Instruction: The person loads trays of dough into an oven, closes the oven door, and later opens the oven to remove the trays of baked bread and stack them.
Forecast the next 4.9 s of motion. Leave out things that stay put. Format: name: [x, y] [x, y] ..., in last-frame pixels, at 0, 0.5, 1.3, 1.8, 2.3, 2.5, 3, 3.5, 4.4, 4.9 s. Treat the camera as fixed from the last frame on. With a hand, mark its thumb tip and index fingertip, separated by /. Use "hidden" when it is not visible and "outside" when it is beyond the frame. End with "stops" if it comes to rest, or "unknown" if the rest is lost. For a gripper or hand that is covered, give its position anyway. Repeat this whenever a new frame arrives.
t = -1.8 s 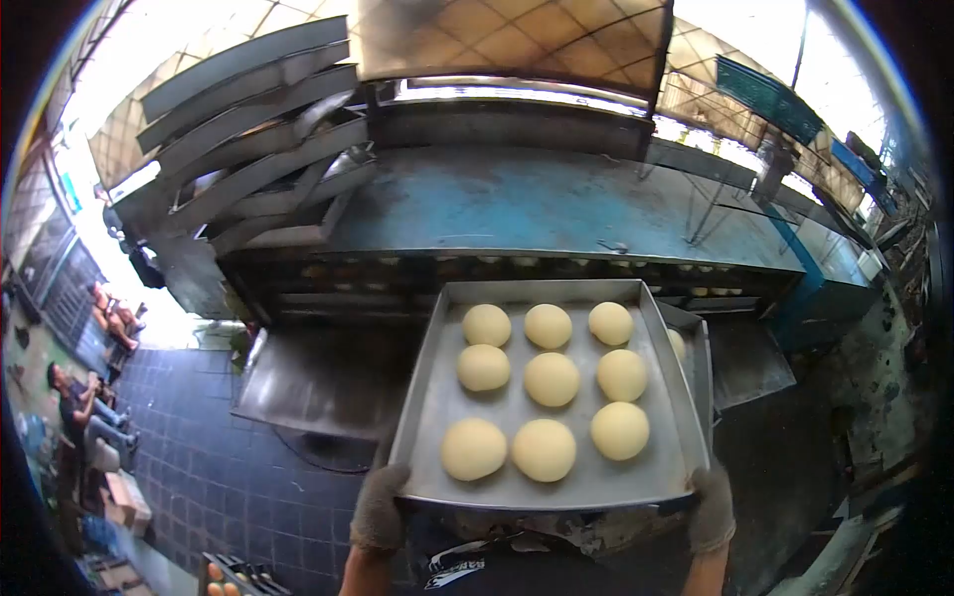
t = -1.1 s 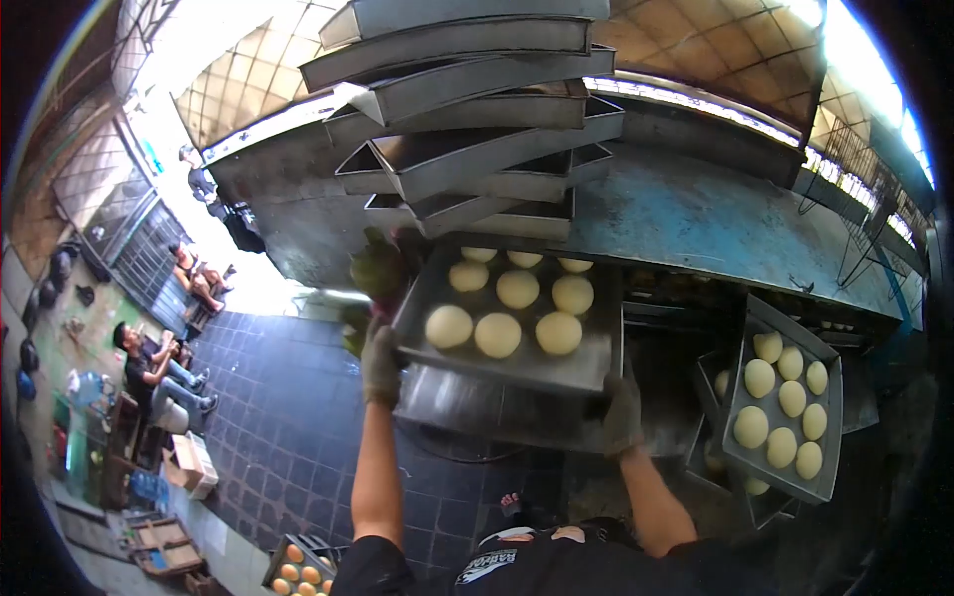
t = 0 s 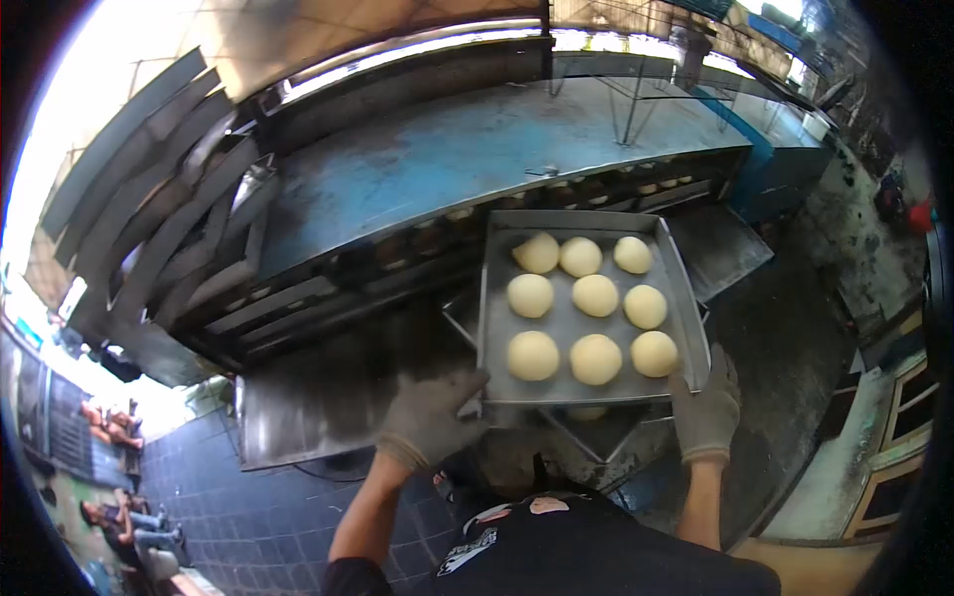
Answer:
metal tray of dough balls: [590, 308] [551, 308] [404, 249] hidden hidden hidden [426, 238] stops
metal tray of dough balls: [464, 316] [464, 316] [544, 310] [579, 324] [613, 285] [606, 235] [558, 216] [563, 194] stops
metal tray of dough balls: [593, 426] [593, 426] [593, 426] [593, 426] [593, 426] [593, 426] [593, 307] [566, 345] [700, 305] [744, 212]
left hand: [482, 420]/[478, 375] [454, 438]/[437, 429] [340, 280]/[328, 280] [447, 300]/[443, 297] [522, 354]/[505, 315] [559, 300]/[535, 276] [569, 256]/[529, 243] [656, 430]/[627, 420] [739, 381]/[723, 374] [746, 262]/[720, 250]
right hand: [683, 382]/[712, 352] [682, 372]/[675, 349] [535, 244]/[547, 229] [604, 445]/[613, 443] [724, 357]/[718, 344] [713, 264]/[705, 259] [642, 193]/[639, 187] [656, 180]/[652, 173] [764, 308]/[750, 311] [777, 249]/[765, 248]

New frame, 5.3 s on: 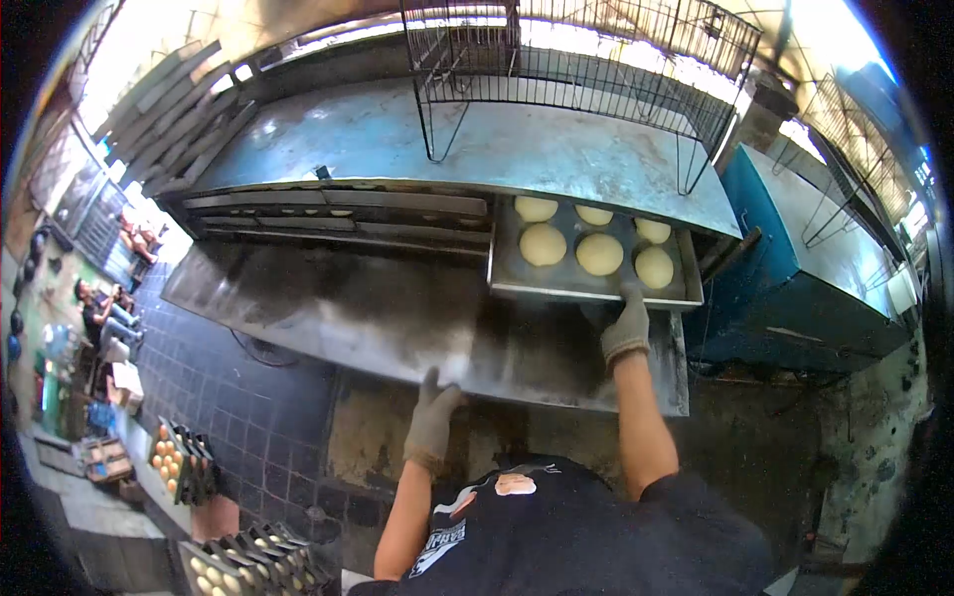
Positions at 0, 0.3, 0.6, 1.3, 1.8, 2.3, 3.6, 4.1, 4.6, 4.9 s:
metal tray of dough balls: [593, 250] [583, 225] [569, 221] [564, 214] [564, 214] hidden hidden hidden hidden hidden
long blue metal oven door: [410, 317] [410, 317] [410, 317] [299, 319] [275, 255] [273, 214] hidden hidden hidden hidden
long blue metal oven door: hidden hidden hidden hidden [320, 336] [320, 336] [320, 336] [320, 336] [320, 336] [382, 352]
metal tray of buns: hidden hidden hidden hidden [548, 333] [548, 333] [548, 333] [541, 354] hidden hidden
left hand: [453, 393]/[435, 369] [378, 449]/[366, 435] [335, 502]/[334, 497] [262, 533]/[259, 530] [233, 479]/[231, 476] [213, 352]/[217, 350] [280, 282]/[286, 271] [285, 367]/[281, 363] [323, 353]/[324, 349] [333, 332]/[330, 331]
right hand: [627, 284]/[615, 281] [611, 219]/[596, 217] [602, 212]/[598, 224] [337, 373]/[329, 345] [316, 269]/[305, 246] [284, 186]/[295, 151] [378, 324]/[390, 331] [488, 326]/[493, 342] [478, 316]/[487, 328] [389, 304]/[401, 304]

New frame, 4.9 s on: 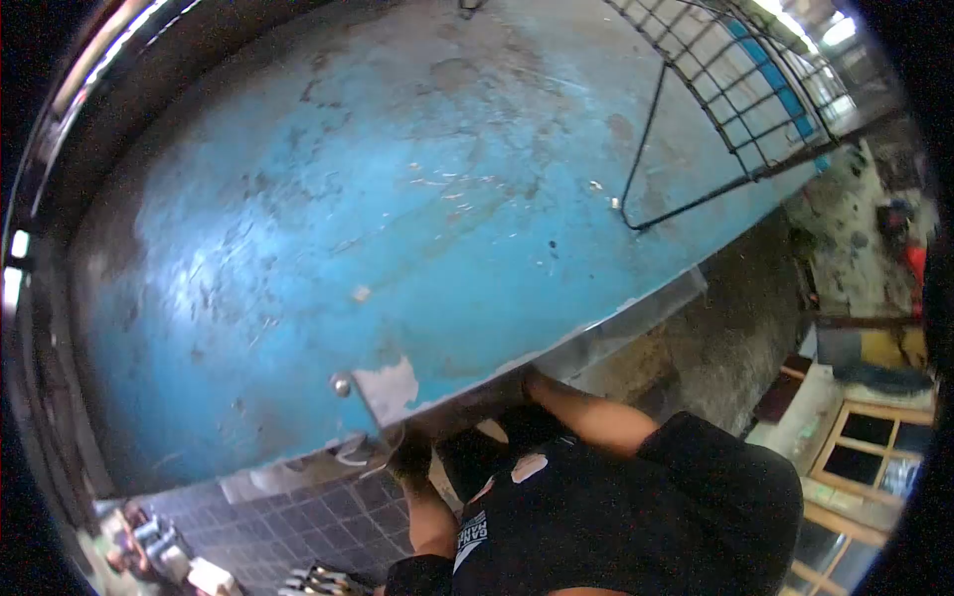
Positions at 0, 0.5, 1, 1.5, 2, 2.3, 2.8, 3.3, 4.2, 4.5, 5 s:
long blue metal oven door: [484, 405] [431, 373] [427, 353] stops
left hand: [420, 434]/[413, 433] [347, 407]/[346, 395] [448, 491]/[440, 487] [492, 553]/[490, 550] [525, 572]/[522, 567] [555, 583]/[552, 582] outside outside outside outside outside
right hand: [483, 369]/[486, 353] [458, 381]/[451, 364] [538, 389]/[538, 370] [589, 460]/[596, 441] [585, 502]/[585, 478] [616, 537]/[613, 515] [690, 512]/[687, 503] [663, 558]/[665, 546] [646, 594]/[646, 583] [649, 591]/[652, 579] [659, 582]/[662, 571]

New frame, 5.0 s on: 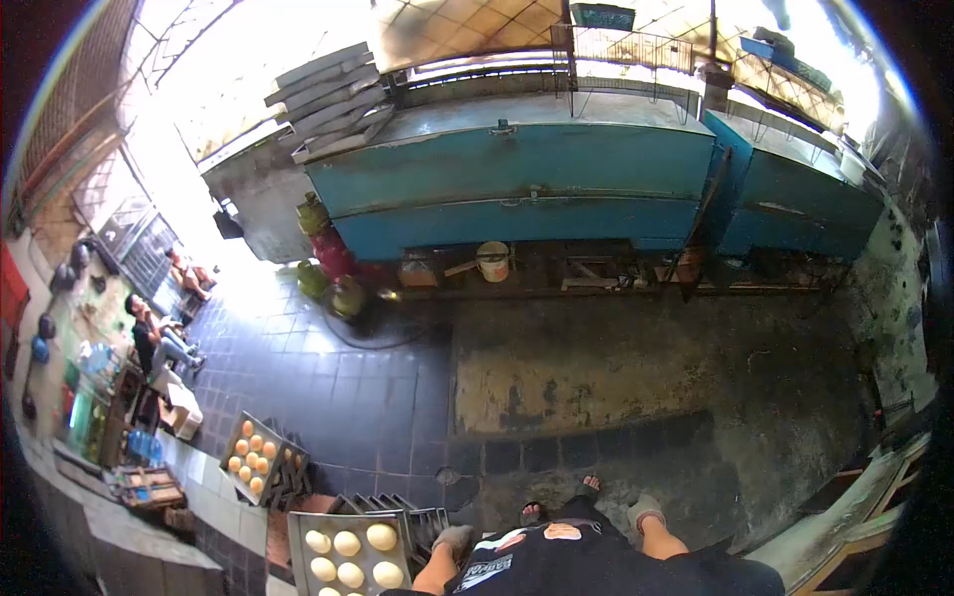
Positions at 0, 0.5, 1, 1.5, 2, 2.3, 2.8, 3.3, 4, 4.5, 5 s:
right hand: [628, 505]/[637, 499] [597, 485]/[604, 488] [609, 495]/[617, 492] [602, 500]/[612, 493] [607, 496]/[614, 485] [601, 502]/[610, 491] [603, 503]/[613, 498] [607, 502]/[615, 493] [604, 498]/[615, 500] [599, 499]/[610, 494] [595, 504]/[608, 497]

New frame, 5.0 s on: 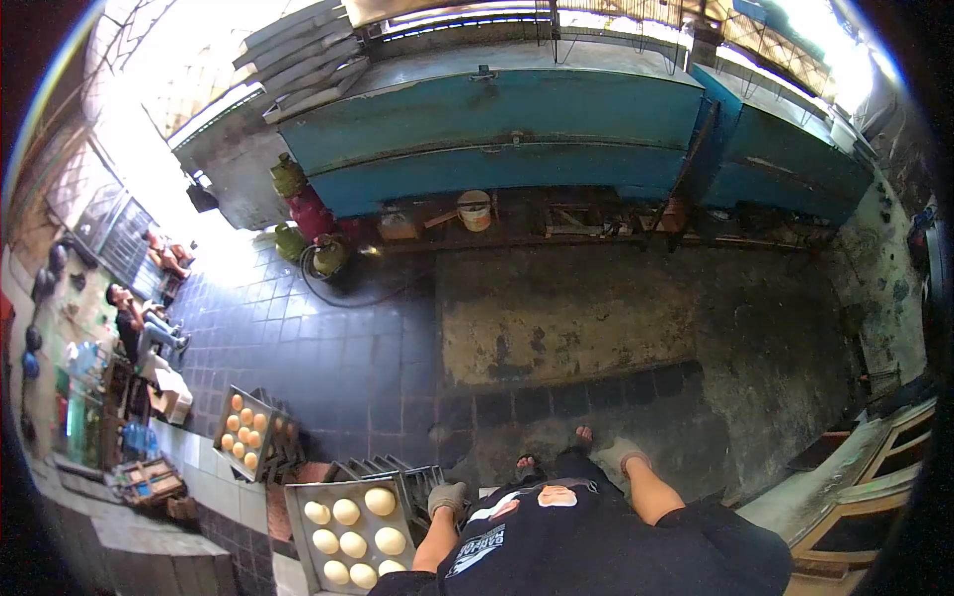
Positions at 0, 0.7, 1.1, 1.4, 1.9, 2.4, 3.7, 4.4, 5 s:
left hand: [462, 487]/[455, 490] [464, 488]/[460, 488] [466, 487]/[461, 487] [468, 487]/[462, 487] [467, 488]/[462, 487] [466, 489]/[465, 490] [545, 501]/[541, 504] [576, 523]/[574, 526] [553, 518]/[551, 523]
right hand: [595, 454]/[607, 447] [594, 455]/[608, 452] [597, 457]/[607, 454] [595, 455]/[606, 447] [595, 458]/[610, 454] [599, 458]/[611, 451] [675, 450]/[677, 447] [702, 473]/[704, 467] [674, 458]/[674, 449]

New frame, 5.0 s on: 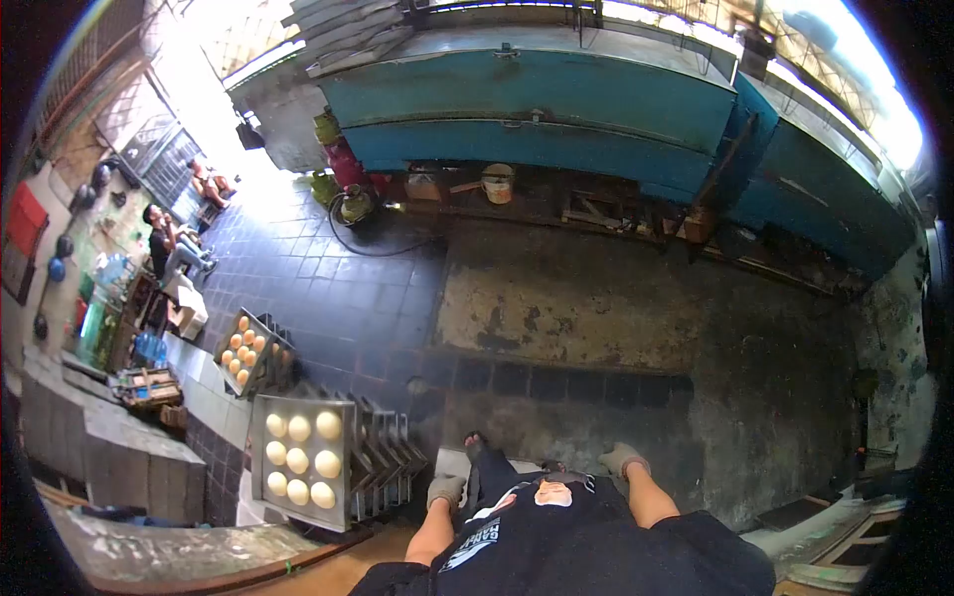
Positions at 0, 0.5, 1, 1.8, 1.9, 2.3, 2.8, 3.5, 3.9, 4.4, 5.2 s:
long blue metal oven door: [522, 83] [522, 83] [522, 83] [522, 83] [522, 83] [522, 83] [522, 83] [477, 107] [478, 111] [485, 105] [506, 92]
left hand: [463, 479]/[461, 484] [396, 449]/[392, 449] [366, 429]/[367, 434] [389, 313]/[385, 324] [395, 282]/[392, 289] [421, 239]/[418, 251] [407, 213]/[410, 216] [413, 194]/[412, 201] [412, 188]/[410, 193] [413, 180]/[413, 179] [415, 195]/[417, 196]
right hand: [601, 459]/[609, 452] [534, 425]/[548, 420] [496, 390]/[511, 390] [500, 257]/[506, 258] [496, 246]/[504, 248] [496, 190]/[505, 192] [490, 34]/[498, 29] [487, 50]/[493, 47] [485, 51]/[496, 50] [488, 48]/[496, 44] [489, 40]/[493, 29]

